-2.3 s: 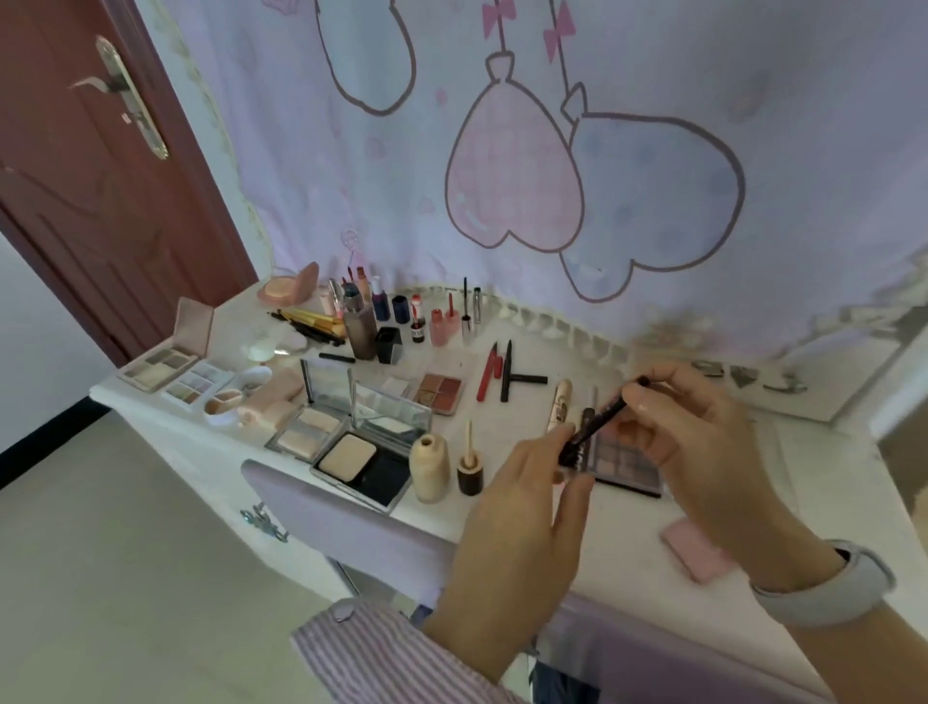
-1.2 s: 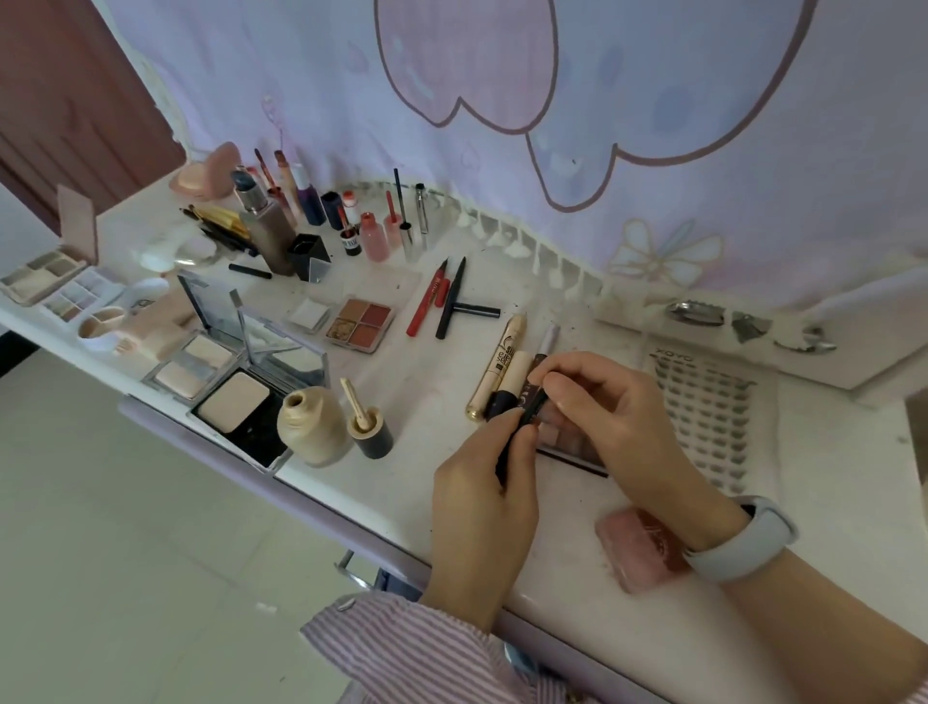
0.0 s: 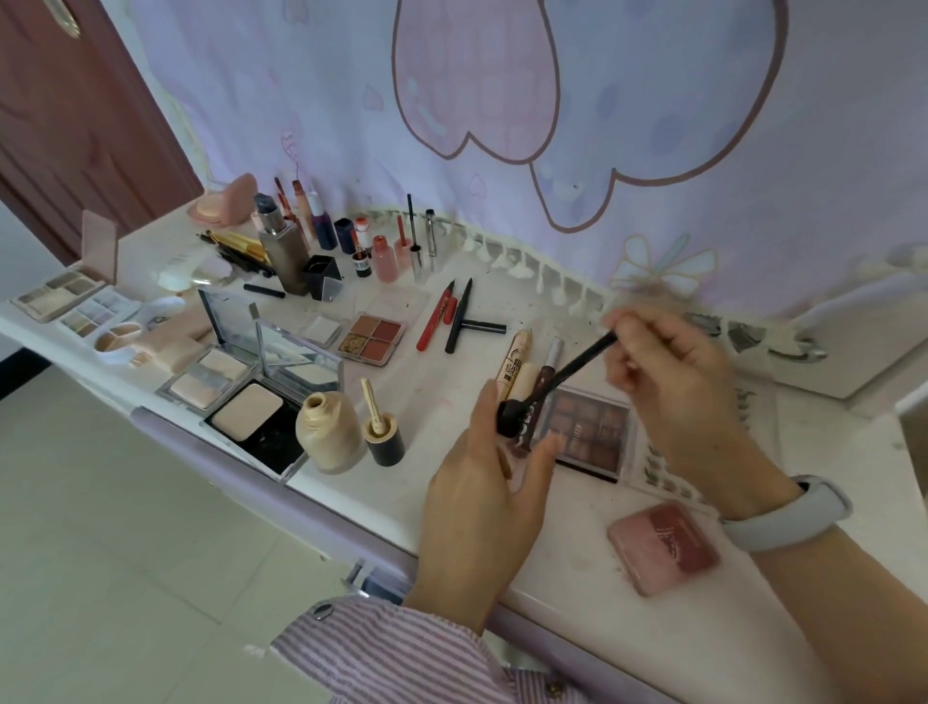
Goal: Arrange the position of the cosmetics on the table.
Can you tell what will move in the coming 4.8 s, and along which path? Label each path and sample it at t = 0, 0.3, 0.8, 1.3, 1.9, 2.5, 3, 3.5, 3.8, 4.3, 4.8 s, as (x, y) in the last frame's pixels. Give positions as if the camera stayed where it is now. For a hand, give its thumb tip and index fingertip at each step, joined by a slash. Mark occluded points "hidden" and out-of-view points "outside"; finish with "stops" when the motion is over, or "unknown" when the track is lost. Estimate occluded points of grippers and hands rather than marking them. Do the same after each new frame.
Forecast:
black eyeliner pencil: (576, 364) (560, 327) (483, 313) (523, 282) (495, 337) stops
black eyeliner cap: hidden (461, 422) (475, 404) (503, 387) (487, 385) (515, 347) stops
gold mascara tube: (510, 369) (510, 369) (510, 369) (510, 369) (510, 369) (510, 369) (501, 360) (506, 364) (528, 349) (532, 390) (519, 459)
left hand: (551, 434)/(508, 364) (469, 433)/(452, 370) (478, 408)/(470, 404) (491, 383)/(487, 375) (480, 389)/(485, 375) (487, 388)/(457, 342) (498, 397)/(500, 370) (499, 398)/(496, 371) (515, 373)/(471, 312) (534, 401)/(543, 379) (558, 443)/(527, 430)
right hand: (609, 320)/(601, 320) (555, 329)/(554, 324) (499, 338)/(507, 338) (526, 311)/(518, 314) (513, 322)/(483, 321) (495, 317)/(491, 321) (538, 319)/(521, 314) (537, 336)/(523, 321) (557, 389)/(554, 384) (602, 336)/(563, 356) (567, 395)/(543, 405)

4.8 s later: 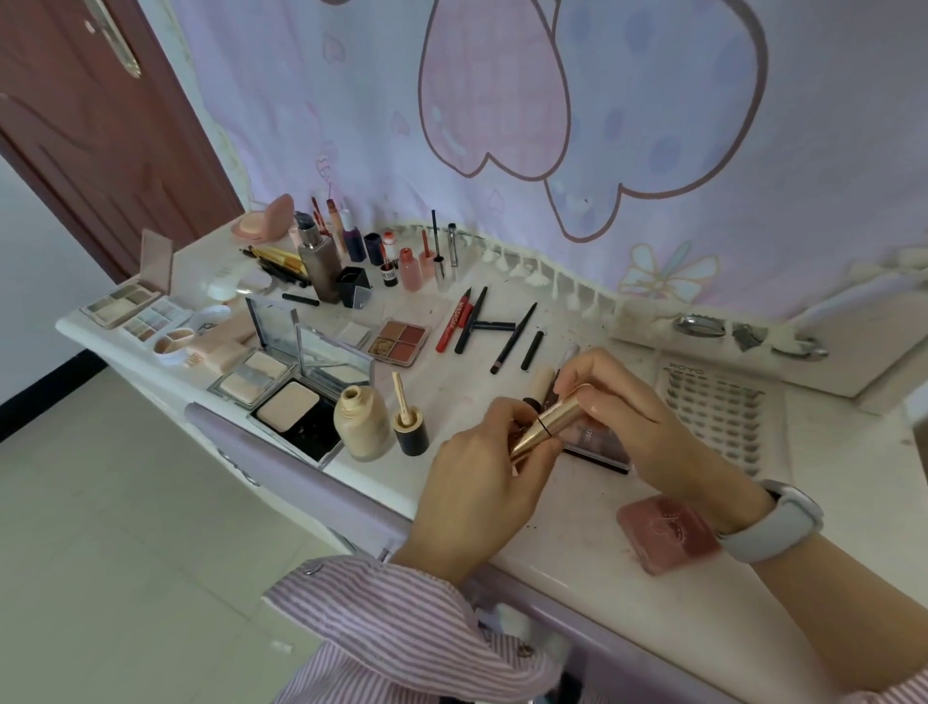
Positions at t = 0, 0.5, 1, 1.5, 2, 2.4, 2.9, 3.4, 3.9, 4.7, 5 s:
gold mascara tube: (531, 438) (518, 446) (510, 457) (506, 464) (489, 462) (465, 459) (460, 461) (453, 469) (431, 449) (431, 438) (431, 439)
mascara wand with gold handle: (566, 412) (555, 422) (543, 435) (538, 434) (558, 398) (575, 344) (561, 348) (521, 406) (476, 431) (473, 422) (477, 422)
left hand: (568, 432)/(540, 422) (546, 439)/(529, 426) (551, 446)/(532, 437) (539, 461)/(519, 450) (523, 456)/(496, 455) (484, 459)/(483, 449) (481, 455)/(460, 430) (468, 490)/(465, 447) (456, 474)/(440, 462) (445, 463)/(429, 440) (444, 468)/(425, 444)
right hand: (576, 388)/(554, 397) (551, 401)/(527, 394) (537, 395)/(529, 424) (536, 398)/(523, 422) (578, 363)/(554, 382) (611, 334)/(594, 335) (576, 355)/(583, 363) (530, 418)/(546, 424) (489, 448)/(506, 461) (487, 437)/(502, 443) (487, 436)/(501, 433)

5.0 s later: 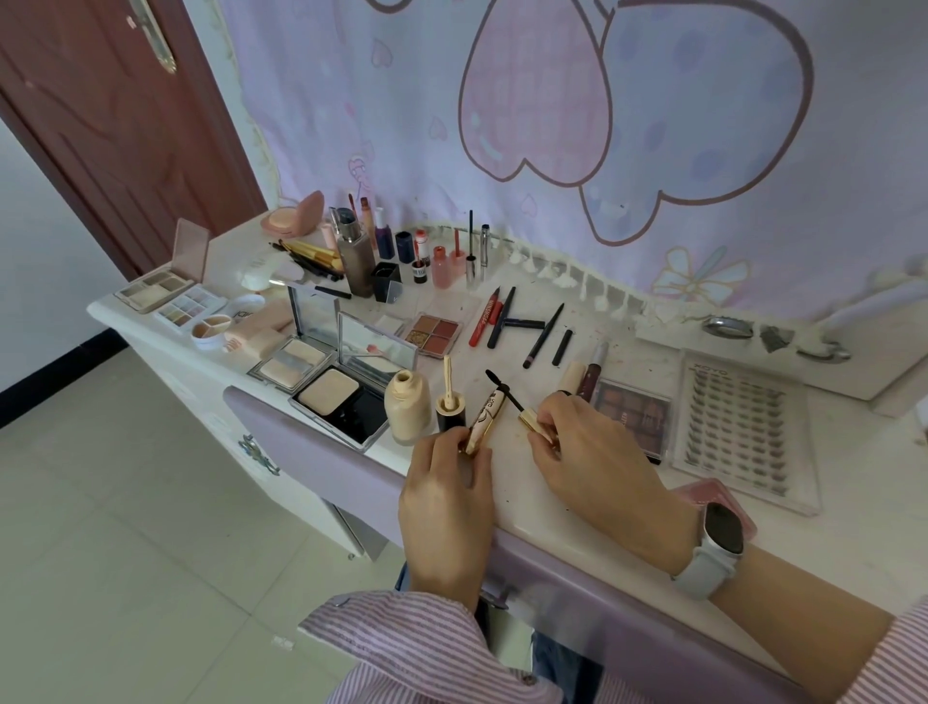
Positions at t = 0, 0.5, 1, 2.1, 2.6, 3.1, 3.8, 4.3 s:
cream lip tint tube: (571, 377) hidden hidden (577, 382) (549, 451) (523, 438) (525, 442) (548, 450)
black lip tint applicator cap: hidden hidden (570, 397) (624, 362) (583, 438) (561, 422) (561, 426) (577, 421)
left hand: (484, 454)/(467, 430) (485, 464)/(466, 435) (554, 507)/(554, 490) (551, 485)/(547, 448) (520, 432)/(545, 460) (478, 416)/(521, 443) (482, 419)/(516, 453) (541, 449)/(566, 472)
right hand: (528, 424)/(540, 422) (546, 397)/(552, 392) (548, 410)/(536, 385) (599, 346)/(584, 338) (570, 389)/(570, 427) (564, 408)/(548, 397) (557, 408)/(529, 404) (586, 422)/(554, 411)

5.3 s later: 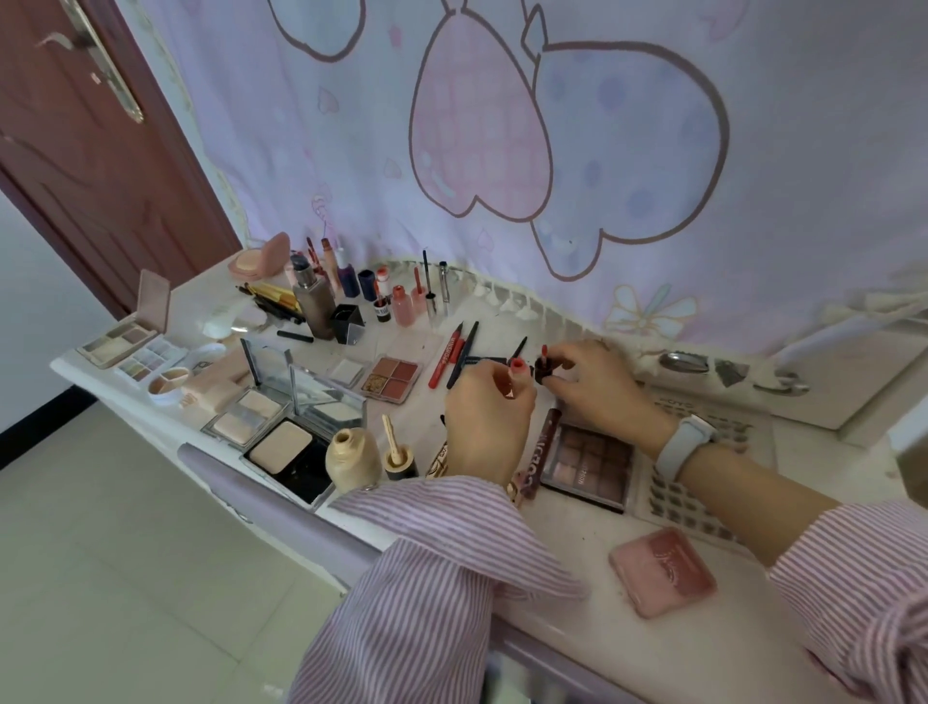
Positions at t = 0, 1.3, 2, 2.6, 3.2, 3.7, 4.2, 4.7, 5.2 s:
cream lip tint tube: (518, 377) (528, 394) stops
maroon lip gloss tube: (541, 451) (550, 433) (552, 429) (550, 431) (550, 423) (526, 470) (494, 506) (474, 510) (475, 509)
lip gloss wand with silver handle: hidden hidden hidden hidden hidden (580, 414) (571, 435) (554, 431) (553, 440)
left hand: (520, 356)/(520, 380) (530, 440)/(529, 435) (531, 435)/(527, 421) (531, 432)/(532, 426) (533, 418)/(537, 387) (511, 472)/(507, 440) (470, 486)/(502, 486) (451, 497)/(486, 493) (455, 499)/(485, 500)
right hand: (543, 373)/(535, 361) (579, 393)/(557, 389) (569, 391)/(566, 384) (583, 408)/(575, 401) (575, 409)/(574, 397) (584, 381)/(571, 407) (573, 373)/(551, 407) (563, 409)/(535, 406) (551, 398)/(540, 429)

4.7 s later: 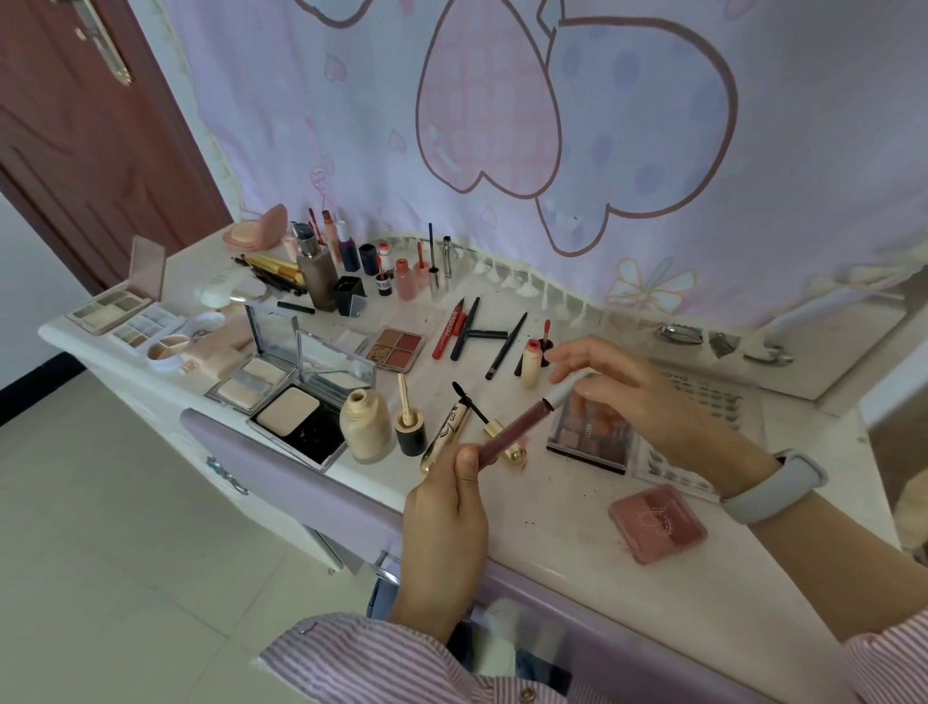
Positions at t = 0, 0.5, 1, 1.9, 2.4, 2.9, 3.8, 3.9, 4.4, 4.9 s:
maroon lip gloss tube: (515, 433) (513, 436) (510, 439) (545, 441) (528, 442) (521, 444) stops
lip gloss wand with silver handle: (566, 388) (560, 399) (607, 362) (617, 345) (576, 389) (539, 418) (554, 377) (543, 400) (546, 430) (561, 445)
brown eyeshadow palette with clear lid: (592, 431) (592, 431) (592, 431) (592, 431) (592, 431) (583, 419) (602, 388) stops
left hand: (466, 449)/(495, 450) (469, 452)/(495, 457) (460, 453)/(490, 472) (535, 465)/(526, 483) (523, 468)/(512, 489) (513, 473)/(498, 490) (515, 470)/(498, 491) stops
right hand: (569, 373)/(543, 369) (557, 364)/(546, 393) (636, 332)/(614, 335) (636, 373)/(609, 367) (586, 413)/(587, 416) (560, 431)/(554, 419) (580, 388)/(565, 379) (576, 408)/(559, 399) (571, 449)/(563, 428) (572, 458)/(558, 407)

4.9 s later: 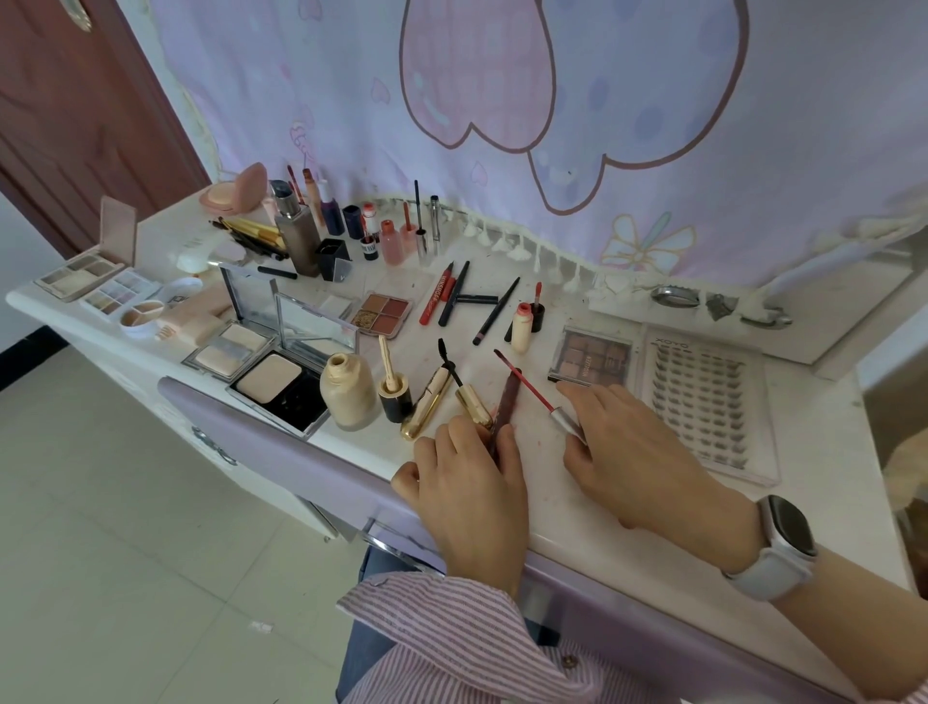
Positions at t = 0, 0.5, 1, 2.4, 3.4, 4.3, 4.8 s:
maroon lip gloss tube: (506, 405) (503, 414) (493, 431) stops
lip gloss wand with silver handle: (548, 405) (532, 394) (532, 394) (532, 394) (532, 394) (540, 489) (521, 444)
brown eyeshadow palette with clear lid: (593, 359) (593, 359) (593, 359) (593, 359) (565, 342) (600, 353) (612, 348)
left hand: (504, 432)/(485, 455) (498, 435)/(477, 439) (469, 433)/(460, 432) (458, 464)/(451, 453) (454, 466)/(453, 453) (554, 512)/(510, 509) (530, 464)/(501, 488)
right hand: (562, 424)/(549, 372) (579, 373)/(573, 341) (494, 385)/(517, 385) (463, 375)/(497, 372) (576, 360)/(566, 287) (621, 361)/(617, 308) (645, 341)/(642, 296)

